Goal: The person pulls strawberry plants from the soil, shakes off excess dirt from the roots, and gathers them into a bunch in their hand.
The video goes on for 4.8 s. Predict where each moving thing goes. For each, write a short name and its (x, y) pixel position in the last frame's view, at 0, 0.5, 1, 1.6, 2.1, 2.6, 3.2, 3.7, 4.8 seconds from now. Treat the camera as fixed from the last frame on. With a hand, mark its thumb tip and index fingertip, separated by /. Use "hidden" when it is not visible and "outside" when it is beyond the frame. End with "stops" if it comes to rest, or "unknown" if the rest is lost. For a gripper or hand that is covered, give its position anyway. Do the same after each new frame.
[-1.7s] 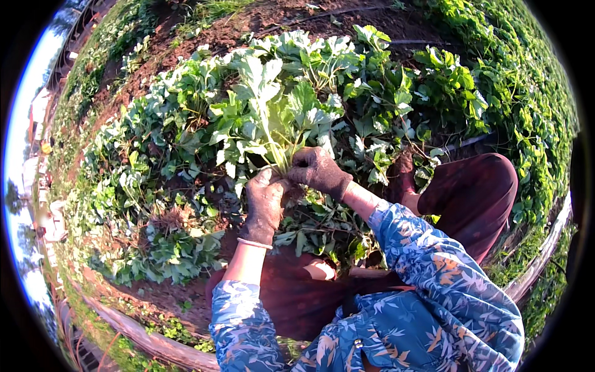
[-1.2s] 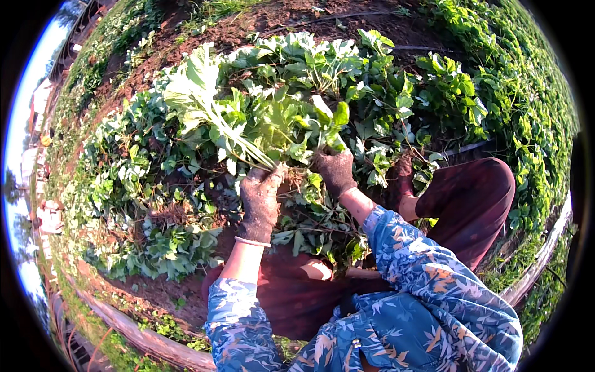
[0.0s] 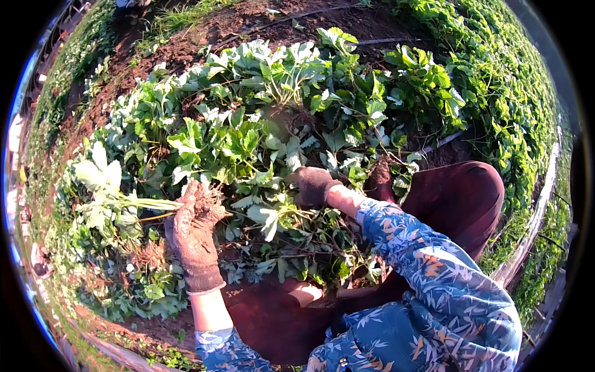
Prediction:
bunch of strawberry plants: (139, 200) (159, 153) (191, 162) (211, 166) (251, 181) (237, 165) (230, 166) (177, 169) (214, 146)
left hand: (185, 204)/(192, 193) (199, 184)/(205, 178) (216, 181)/(221, 171) (235, 201)/(237, 199) (257, 222)/(254, 220) (254, 223)/(251, 215) (243, 221)/(248, 213) (195, 196)/(201, 202) (253, 193)/(248, 182)
right hand: (298, 193)/(294, 185) (278, 105)/(280, 109) (278, 152)/(278, 152) (266, 201)/(264, 200) (268, 209)/(270, 209) (254, 219)/(257, 203) (249, 195)/(246, 192) (294, 166)/(298, 152) (264, 190)/(262, 178)

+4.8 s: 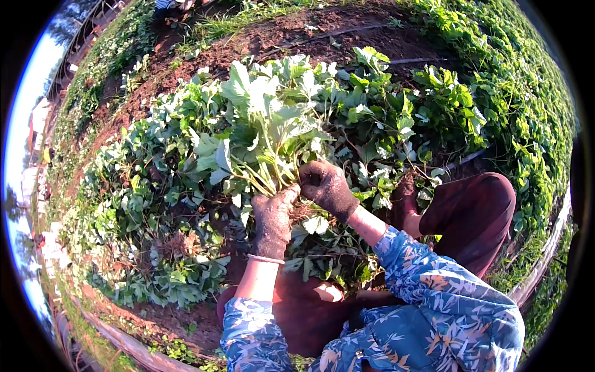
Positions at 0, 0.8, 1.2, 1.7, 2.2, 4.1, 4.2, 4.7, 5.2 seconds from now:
bunch of strawberry plants: (262, 144) (250, 179) (260, 173) (245, 169) (227, 155) (275, 148) (281, 144) (276, 144) (267, 148)
left hand: (294, 189)/(290, 179) (276, 218)/(275, 208) (287, 215)/(286, 211) (280, 208)/(279, 201) (253, 188)/(251, 185) (304, 194)/(307, 187) (302, 190)/(305, 183) (302, 184)/(299, 178) (285, 185)/(284, 180)
right hand: (303, 187)/(303, 177) (299, 209)/(309, 214) (299, 199)/(305, 196) (317, 197)/(310, 172) (327, 123)/(327, 122) (315, 193)/(311, 189) (311, 192)/(311, 185) (314, 163)/(318, 160) (314, 157)/(319, 172)

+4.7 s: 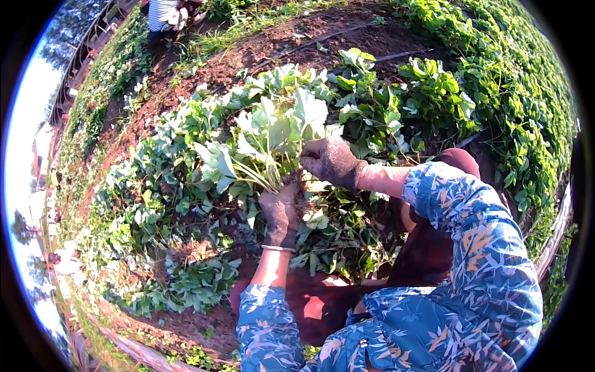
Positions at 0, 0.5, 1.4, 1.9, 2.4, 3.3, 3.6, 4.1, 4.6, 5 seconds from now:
bunch of strawberry plants: (270, 149) (263, 154) (250, 153) (257, 147) (243, 159) (252, 159) (229, 173) (267, 155) (197, 171) (214, 158)
left hand: (297, 183)/(294, 178) (282, 185)/(282, 181) (276, 184)/(280, 179) (289, 188)/(290, 186) (270, 180)/(277, 174) (261, 187)/(258, 187) (256, 192)/(257, 184) (299, 197)/(297, 192) (222, 182)/(231, 179) (245, 179)/(249, 174)
right hand: (304, 163)/(308, 160) (304, 157)/(310, 171) (314, 151)/(318, 158) (298, 180)/(303, 175) (308, 197)/(297, 192) (338, 223)/(340, 216) (370, 218)/(361, 209) (296, 193)/(304, 188) (323, 129)/(323, 126) (321, 138)/(319, 140)

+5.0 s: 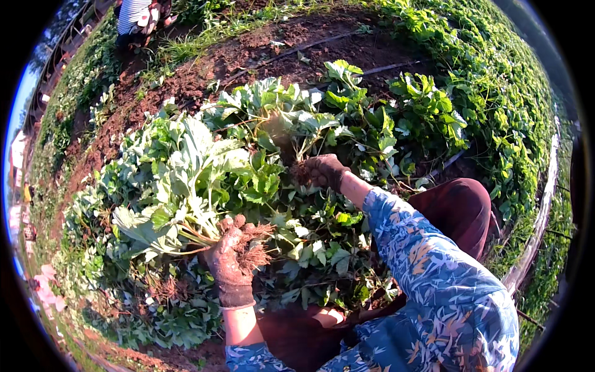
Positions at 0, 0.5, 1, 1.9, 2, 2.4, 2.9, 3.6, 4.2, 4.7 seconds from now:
bunch of strawberry plants: (191, 205) (190, 221) (206, 219) (252, 205) (252, 204) (246, 196) (253, 194) (270, 191) (242, 210) (232, 216)
left hand: (230, 230)/(233, 221) (235, 232)/(239, 231) (250, 234)/(254, 231) (290, 242)/(282, 231) (291, 238)/(287, 224) (287, 234)/(280, 219) (285, 231)/(276, 221) (269, 228)/(279, 221) (299, 237)/(301, 228) (281, 230)/(277, 221)
right hand: (307, 164)/(305, 167) (309, 171)/(311, 173) (329, 211)/(334, 214) (323, 242)/(322, 234) (316, 243)/(318, 237) (310, 235)/(313, 230) (306, 217)/(306, 223) (328, 197)/(301, 199) (300, 205)/(301, 210) (299, 206)/(303, 206)

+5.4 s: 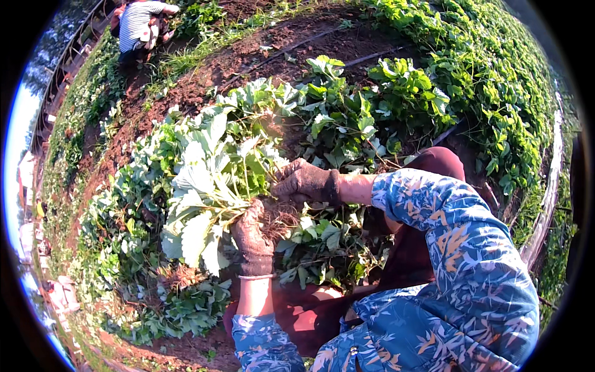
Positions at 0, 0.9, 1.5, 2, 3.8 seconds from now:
bunch of strawberry plants: (223, 195) (224, 171) (216, 187) (210, 191) (184, 229)
left hand: (250, 204)/(255, 198) (240, 200)/(249, 190) (228, 208)/(235, 210) (226, 208)/(235, 212) (207, 234)/(214, 230)
right hand: (275, 190)/(286, 193) (329, 115)/(338, 119) (349, 110)/(352, 108) (371, 111)/(374, 107) (299, 160)/(297, 160)

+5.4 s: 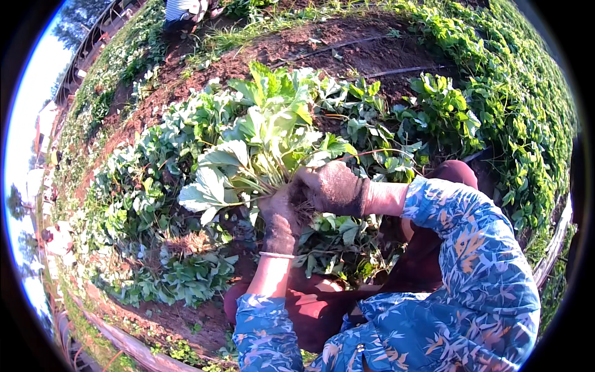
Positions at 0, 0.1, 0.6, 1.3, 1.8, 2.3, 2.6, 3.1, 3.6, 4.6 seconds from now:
bunch of strawberry plants: (260, 153) (258, 154) (274, 145) (218, 169) (263, 168) (231, 167) (230, 163) (232, 164) (235, 162) (239, 163)
strawberry plant with soil-covered roots: (295, 96) (295, 96) (295, 96) (295, 96) (295, 96) (300, 98) (304, 100) (306, 98) (318, 119) (327, 107)
left hand: (293, 185)/(299, 179) (290, 183)/(295, 177) (273, 193)/(280, 189) (244, 188)/(252, 180) (292, 191)/(296, 189) (253, 182)/(262, 184) (254, 180)/(267, 184) (258, 180)/(268, 183) (256, 179)/(266, 179) (262, 184)/(270, 182)
right hand: (312, 195)/(305, 181) (314, 190)/(310, 182) (320, 180)/(310, 169) (346, 202)/(342, 194) (281, 180)/(265, 169) (312, 117)/(321, 117) (313, 121)/(318, 124) (314, 118)/(321, 118) (336, 146)/(336, 148) (335, 127)/(331, 128)

